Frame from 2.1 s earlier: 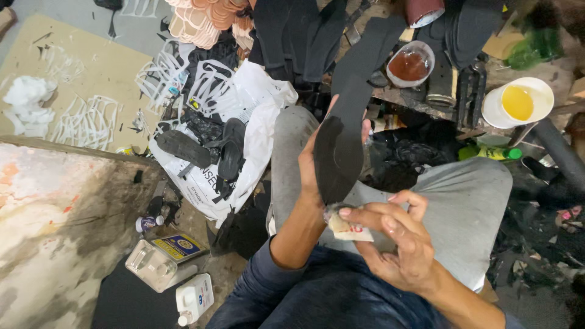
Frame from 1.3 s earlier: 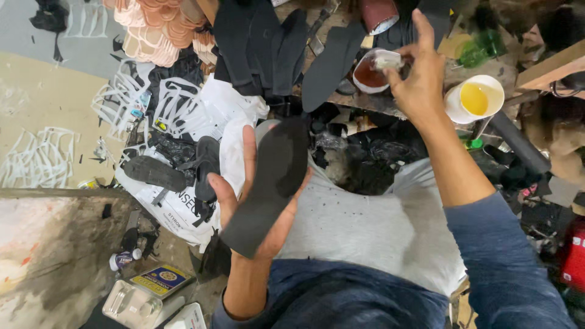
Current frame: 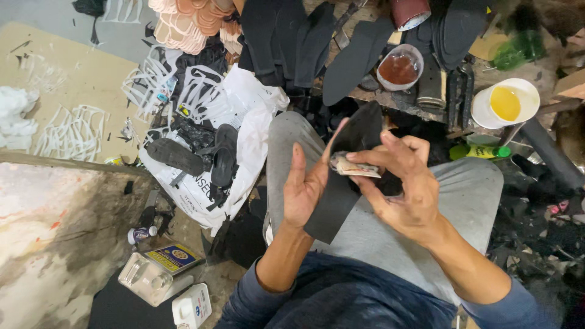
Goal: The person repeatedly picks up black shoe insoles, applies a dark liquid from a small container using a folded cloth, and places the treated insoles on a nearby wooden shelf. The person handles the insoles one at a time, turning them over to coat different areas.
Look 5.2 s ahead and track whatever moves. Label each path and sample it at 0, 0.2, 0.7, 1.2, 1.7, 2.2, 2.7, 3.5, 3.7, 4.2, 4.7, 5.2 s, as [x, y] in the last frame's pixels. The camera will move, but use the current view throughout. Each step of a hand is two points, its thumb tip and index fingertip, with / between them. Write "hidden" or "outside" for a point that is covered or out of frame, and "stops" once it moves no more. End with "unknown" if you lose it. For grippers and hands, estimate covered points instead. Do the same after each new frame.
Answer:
folded cloth applicator: [353, 166] [367, 148] [340, 203] [321, 215] [310, 223] [374, 159] [344, 217] [341, 177] [340, 178] [344, 179] [342, 193] [357, 212]
black insole: [346, 169] [348, 178] [345, 165] [331, 155] [323, 147] [322, 153] [318, 142] [328, 152] [329, 162] [329, 149] [319, 130] [311, 128]
left hand: [296, 148]/[350, 129] [298, 148]/[358, 132] [283, 149]/[345, 125] [265, 146]/[326, 119] [272, 142]/[316, 125] [298, 152]/[313, 132] [295, 155]/[307, 118] [303, 163]/[315, 126] [306, 174]/[319, 136] [305, 160]/[316, 124] [301, 141]/[312, 103] [291, 130]/[307, 119]
right hand: [358, 172]/[389, 130] [369, 157]/[415, 113] [344, 208]/[364, 176] [325, 215]/[341, 185] [319, 233]/[326, 203] [371, 170]/[433, 127] [347, 218]/[383, 197] [339, 189]/[368, 157] [342, 183]/[368, 149] [344, 195]/[354, 164] [341, 196]/[376, 169] [353, 223]/[401, 175]

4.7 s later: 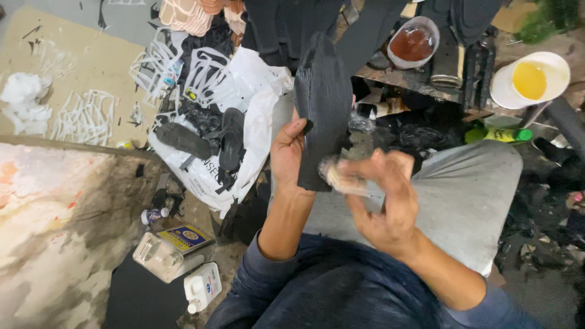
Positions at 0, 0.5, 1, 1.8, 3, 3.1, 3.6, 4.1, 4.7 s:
folded cloth applicator: [343, 177] [359, 197] [431, 180] [451, 179] [417, 36] [415, 53] [404, 94] [347, 171] [417, 84]
black insole: [323, 111] [314, 110] [299, 26] [300, 17] stops
black insole: [364, 37] [364, 37] [364, 37] [358, 54] [317, 149] [327, 148] [349, 167] [350, 160] [334, 176]
left hand: [303, 123]/[315, 82] [294, 112]/[310, 100] [274, 21]/[273, 24] [349, 55]/[350, 39] [298, 128]/[328, 118] [307, 128]/[329, 121] [332, 139]/[365, 112] [333, 140]/[361, 112] [310, 149]/[354, 126]
right hand: [343, 181]/[378, 152] [355, 209]/[407, 158] [421, 192]/[477, 155] [439, 189]/[491, 157] [417, 51]/outside [402, 81]/[461, 4] [397, 107]/[479, 50] [352, 181]/[381, 140] [403, 100]/[478, 37]

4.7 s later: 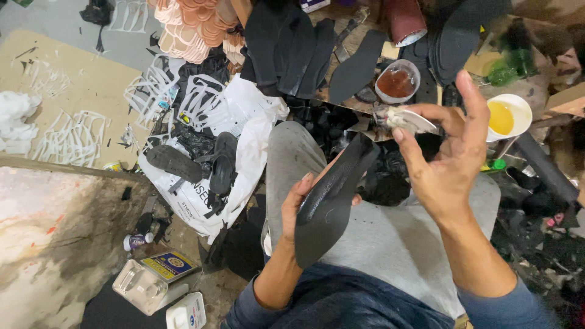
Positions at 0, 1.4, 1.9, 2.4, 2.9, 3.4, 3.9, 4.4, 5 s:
folded cloth applicator: [405, 120] [412, 76] [393, 76] [341, 175] [320, 244] [352, 192] [305, 254] [352, 172] [409, 129]
black insole: [331, 201] [310, 194] [310, 182] [347, 172] [337, 165] [327, 160] [319, 150] [338, 179] [324, 186]
left hand: [308, 175]/[348, 154] [294, 176]/[313, 157] [295, 164]/[314, 148] [329, 158]/[351, 150] [312, 150]/[340, 128] [288, 155]/[325, 117] [283, 156]/[309, 107] [304, 174]/[338, 136] [299, 181]/[334, 144]
right hand: [393, 133]/[455, 85] [412, 88]/[450, 42] [391, 89]/[419, 39] [345, 181]/[375, 135] [334, 244]/[335, 215] [355, 204]/[394, 185] [316, 246]/[344, 224] [345, 185]/[378, 149] [399, 141]/[466, 104]

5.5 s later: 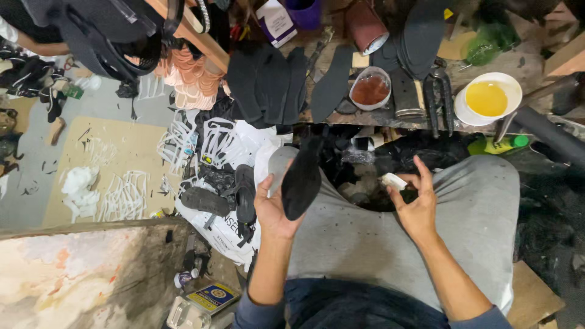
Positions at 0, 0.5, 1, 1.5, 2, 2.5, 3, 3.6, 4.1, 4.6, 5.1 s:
folded cloth applicator: [393, 182] [411, 170] [380, 169] [375, 169] [295, 46] [283, 61] [386, 159] [431, 179] [369, 85] [356, 91] [313, 197]
black insole: [303, 175] [292, 82] stops
black insole: [331, 86] [331, 86] [331, 86] [331, 86] [331, 86] [331, 86] [331, 86] [326, 121] [280, 235] [294, 213] [318, 208]
left hand: [269, 177]/[294, 159] [268, 179]/[252, 164] [270, 250]/[259, 235] [287, 238]/[278, 218] [295, 222]/[289, 201] [290, 216]/[286, 197] [308, 139]/[301, 120] [317, 124]/[320, 102] [256, 218]/[280, 197] [266, 199]/[289, 163] [286, 197]/[317, 154]
right hand: [391, 183]/[419, 152] [405, 179]/[434, 151] [376, 177]/[396, 151] [370, 174]/[392, 142] [301, 52]/[296, 8] [289, 62]/[268, 26] [381, 167]/[411, 129] [423, 190]/[463, 156] [373, 93]/[373, 49] [359, 105]/[371, 49] [327, 201]/[329, 157]

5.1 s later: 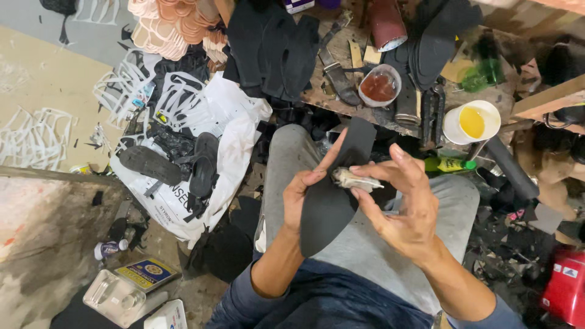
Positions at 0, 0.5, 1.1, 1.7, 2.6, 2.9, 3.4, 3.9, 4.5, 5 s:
folded cloth applicator: [355, 179] [407, 113] [392, 76] [375, 119] [414, 116] [415, 120] [387, 140] [366, 171] [364, 155] [335, 187]
black insole: [333, 192] [319, 184] [329, 171] [336, 169] [338, 190] [337, 191] [331, 186] [323, 196] [330, 188] [335, 185]
left hand: [316, 174]/[349, 136] [313, 165]/[336, 159] [318, 152]/[328, 139] [314, 149]/[333, 137] [319, 174]/[339, 161] [313, 171]/[337, 160] [305, 163]/[338, 147] [301, 162]/[317, 151] [312, 173]/[334, 151] [315, 169]/[336, 154]
right hand: [357, 185]/[399, 140] [397, 127]/[454, 82] [391, 87]/[424, 40] [374, 132]/[422, 89] [399, 124]/[470, 78] [402, 129]/[470, 87] [386, 151]/[439, 111] [365, 178]/[396, 150] [361, 166]/[399, 130] [336, 195]/[374, 156]

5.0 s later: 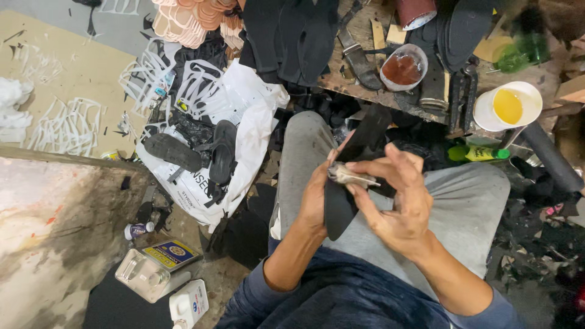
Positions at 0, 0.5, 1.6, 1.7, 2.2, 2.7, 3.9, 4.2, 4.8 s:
folded cloth applicator: [350, 175] [343, 190] [365, 179] [390, 142] [363, 190] [350, 182] [343, 163] [340, 180] [379, 116]
black insole: [352, 174] [348, 164] [337, 158] [344, 167] [330, 148] [334, 158] [326, 167] [304, 139] [321, 177]
left hand: [331, 157]/[353, 141] [325, 144]/[352, 136] [306, 152]/[341, 140] [315, 154]/[344, 146] [302, 142]/[342, 121] [307, 154]/[335, 121] [304, 149]/[340, 135] [275, 132]/[310, 113] [294, 161]/[328, 149]
right hand: [352, 184]/[392, 143] [346, 199]/[380, 166] [367, 190]/[408, 161] [390, 152]/[443, 128] [362, 201]/[403, 183] [347, 197]/[378, 165] [343, 166]/[357, 132] [341, 187]/[375, 162] [382, 130]/[433, 83]

